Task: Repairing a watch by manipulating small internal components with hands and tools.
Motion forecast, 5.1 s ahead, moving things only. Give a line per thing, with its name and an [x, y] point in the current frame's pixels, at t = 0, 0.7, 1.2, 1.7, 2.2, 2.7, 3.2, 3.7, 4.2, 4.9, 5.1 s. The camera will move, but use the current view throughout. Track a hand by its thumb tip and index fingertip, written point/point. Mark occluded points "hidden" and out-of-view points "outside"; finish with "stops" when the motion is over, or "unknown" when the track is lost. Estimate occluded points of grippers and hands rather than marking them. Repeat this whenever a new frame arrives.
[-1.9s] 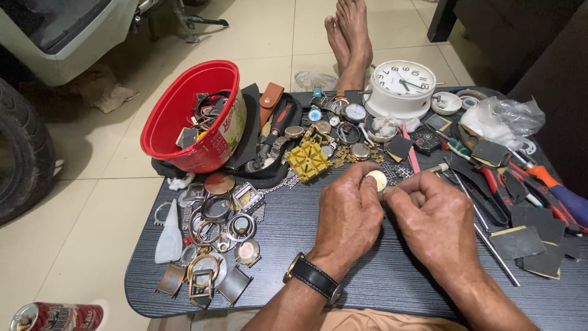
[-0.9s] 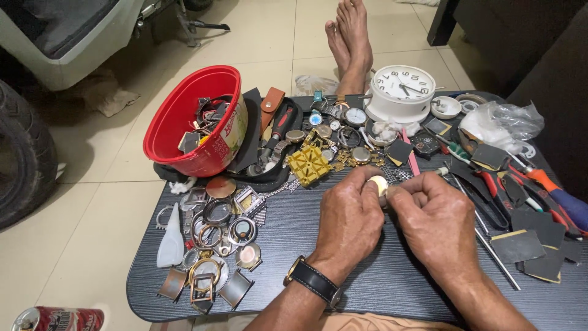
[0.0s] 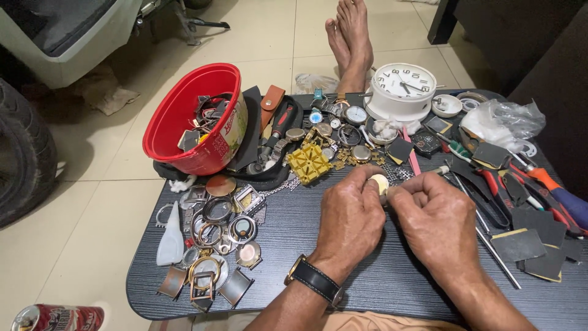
left hand: [370, 187]/[382, 174] [371, 187]/[381, 175] [369, 185]/[379, 174] [370, 182]/[370, 165] [370, 181]/[376, 167] stops

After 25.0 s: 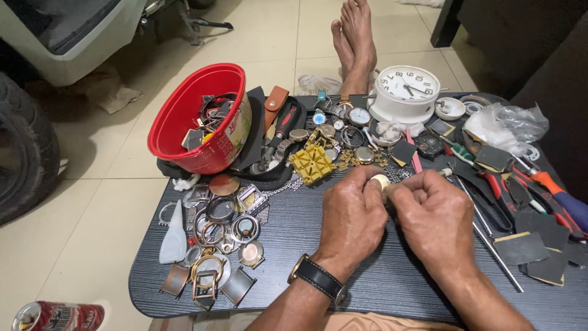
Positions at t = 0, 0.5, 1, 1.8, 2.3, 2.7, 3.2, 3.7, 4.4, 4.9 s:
left hand: [374, 186]/[381, 174] [373, 186]/[380, 174] [372, 184]/[380, 174] [371, 184]/[370, 168] [372, 186]/[378, 174] [374, 188]/[381, 174] [374, 187]/[380, 174] stops
right hand: [397, 192]/[399, 198] [395, 191]/[398, 198] [402, 188]/[401, 192] [399, 195]/[401, 185] [394, 197]/[396, 203] [396, 193]/[396, 198] [396, 195]/[397, 201] [394, 195]/[396, 202] [398, 193]/[398, 198] [391, 198]/[392, 202]

